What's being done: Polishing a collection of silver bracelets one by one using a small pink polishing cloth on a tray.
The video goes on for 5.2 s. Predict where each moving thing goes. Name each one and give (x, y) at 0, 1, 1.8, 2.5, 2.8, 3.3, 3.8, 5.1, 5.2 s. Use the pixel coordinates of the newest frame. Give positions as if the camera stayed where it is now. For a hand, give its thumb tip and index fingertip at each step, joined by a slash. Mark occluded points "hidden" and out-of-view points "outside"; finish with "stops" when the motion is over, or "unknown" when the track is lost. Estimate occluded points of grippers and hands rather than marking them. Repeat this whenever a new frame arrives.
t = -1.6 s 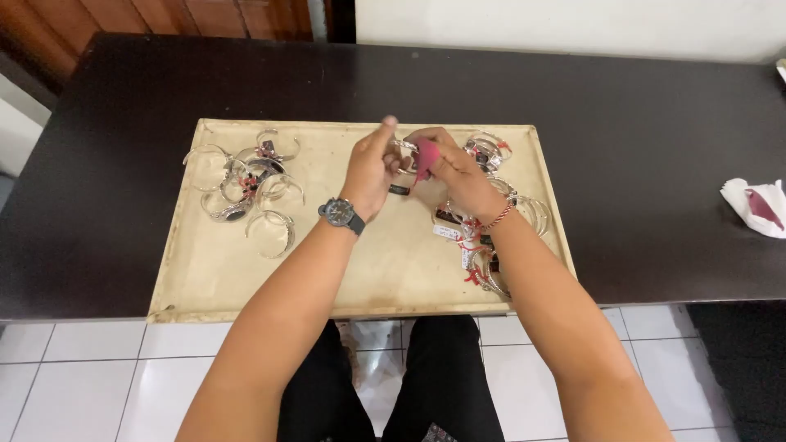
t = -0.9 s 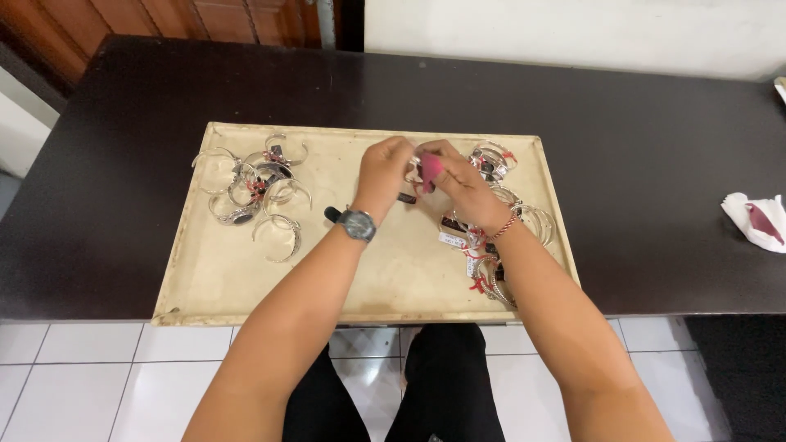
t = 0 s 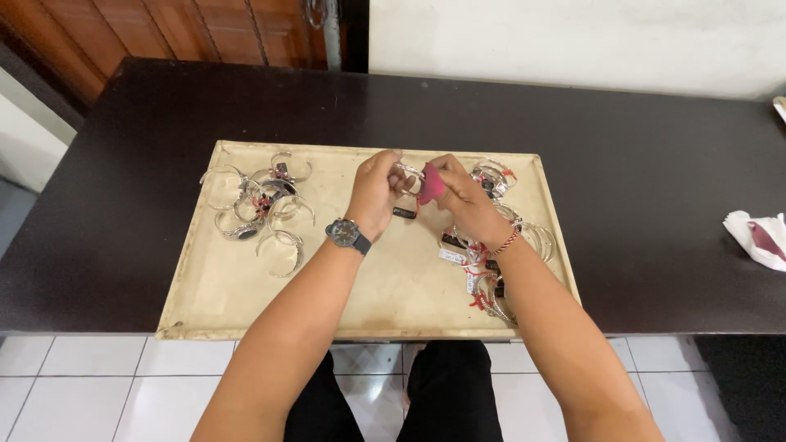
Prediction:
silver bracelet with dark tag: (409, 179) (413, 196) (408, 208) (405, 202) (402, 201) (392, 217) (399, 202) (399, 206) (394, 201)
small pink polishing cloth: (431, 184) (436, 193) (419, 205) (417, 197) (419, 209) (411, 201) (411, 204) (416, 200) (412, 197)
left hand: (401, 153)/(398, 167) (406, 181)/(409, 198) (408, 186)/(402, 218) (406, 197)/(398, 219) (418, 204)/(395, 218) (395, 189)/(394, 211) (401, 195)/(396, 218) (390, 170)/(391, 204) (375, 158)/(381, 197)
right hand: (430, 186)/(433, 207) (433, 189)/(426, 201) (413, 206)/(414, 215) (411, 198)/(415, 208) (409, 208)/(412, 209) (423, 196)/(416, 197) (411, 201)/(412, 189) (413, 194)/(425, 216) (415, 191)/(421, 214)

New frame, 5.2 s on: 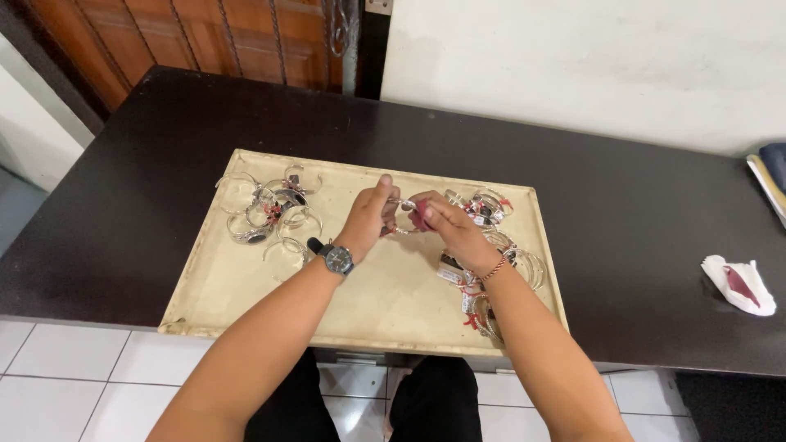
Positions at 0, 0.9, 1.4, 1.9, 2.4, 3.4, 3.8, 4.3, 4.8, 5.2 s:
silver bracelet with dark tag: (403, 217) (404, 219) (417, 209) (407, 218) (407, 234) (408, 215) stops
small pink polishing cloth: (420, 215) (422, 216) (438, 204) (424, 218) (418, 228) (427, 216) stops
left hand: (388, 176)/(390, 212) (394, 181)/(394, 213) (400, 184)/(402, 213) (400, 184)/(396, 214) (416, 212)/(418, 220) (394, 181)/(393, 212) (405, 190)/(404, 217) (390, 176)/(398, 205) (400, 185)/(396, 213) (398, 182)/(393, 213)
right hand: (424, 209)/(427, 231) (421, 210)/(423, 232) (437, 197)/(419, 210) (425, 211)/(425, 231) (414, 223)/(414, 234) (425, 209)/(424, 229) (424, 212)/(423, 230) (427, 209)/(423, 226) (423, 210)/(421, 233) (420, 210)/(418, 233)

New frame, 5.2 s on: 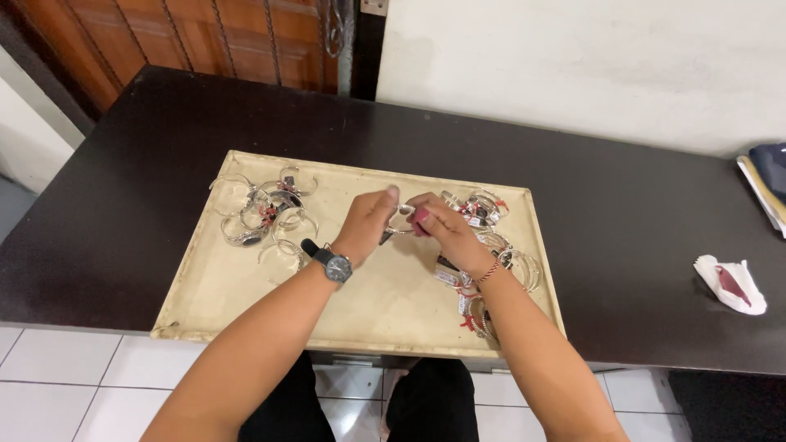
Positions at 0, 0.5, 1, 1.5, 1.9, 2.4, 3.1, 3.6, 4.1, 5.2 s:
silver bracelet with dark tag: (400, 219) (402, 227) (406, 238) (406, 224) (406, 226) (404, 238) (404, 224) (403, 238) stops
small pink polishing cloth: (420, 220) (416, 227) (417, 238) (418, 224) (419, 222) (416, 234) (422, 225) (418, 236) stops
left hand: (394, 185)/(389, 216) (407, 204)/(406, 224) (419, 216)/(418, 235) (406, 204)/(411, 225) (407, 202)/(411, 212) (418, 208)/(402, 243) (399, 195)/(405, 217) (415, 215)/(412, 238) (414, 211)/(411, 236) (410, 212)/(412, 223)
right hand: (417, 213)/(415, 236) (414, 220)/(414, 238) (412, 222)/(410, 240) (414, 219)/(412, 233) (415, 216)/(412, 228) (412, 227)/(415, 244) (420, 219)/(421, 241) (411, 230)/(416, 247) (411, 226)/(415, 243) (414, 222)/(416, 242)

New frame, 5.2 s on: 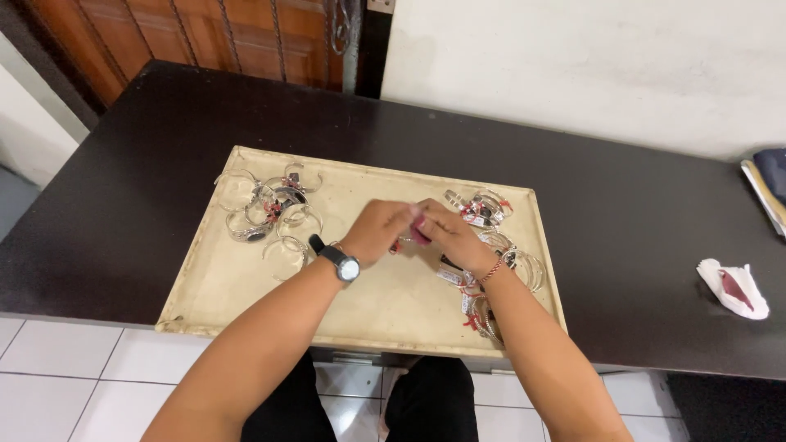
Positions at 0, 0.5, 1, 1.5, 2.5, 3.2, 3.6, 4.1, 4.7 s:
left hand: (413, 211)/(415, 222) (422, 211)/(412, 243) (414, 204)/(414, 228) (398, 187)/(401, 219) (417, 212)/(412, 239) (406, 190)/(394, 224) (401, 188)/(397, 223) (420, 213)/(415, 237) (398, 192)/(398, 215)

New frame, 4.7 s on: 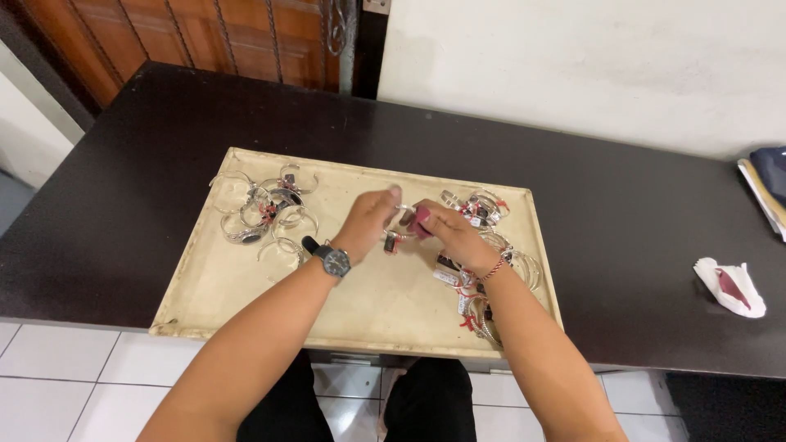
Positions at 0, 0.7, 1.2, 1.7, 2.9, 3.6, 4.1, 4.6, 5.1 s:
left hand: (394, 191)/(394, 215) (406, 202)/(409, 222) (409, 212)/(413, 225) (404, 208)/(409, 213) (398, 202)/(404, 209) (399, 199)/(402, 212) (396, 191)/(395, 203) (396, 190)/(394, 203) (395, 183)/(384, 204)

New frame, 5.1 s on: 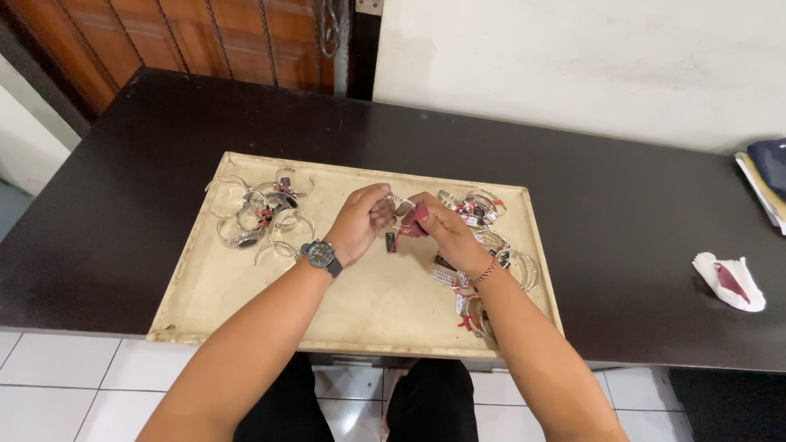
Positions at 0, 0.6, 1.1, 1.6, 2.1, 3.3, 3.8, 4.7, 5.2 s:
left hand: (390, 184)/(380, 205) (392, 190)/(391, 203) (397, 197)/(400, 211) (399, 201)/(402, 213) (402, 202)/(405, 217) (399, 199)/(399, 213) (396, 198)/(400, 215) (397, 201)/(400, 219) (407, 202)/(405, 220)
right hand: (418, 211)/(414, 235) (417, 212)/(413, 232) (414, 215)/(413, 238) (413, 216)/(414, 235) (414, 215)/(417, 238) (417, 212)/(418, 237) (414, 208)/(426, 193) (413, 209)/(419, 212) (413, 213)/(417, 229)

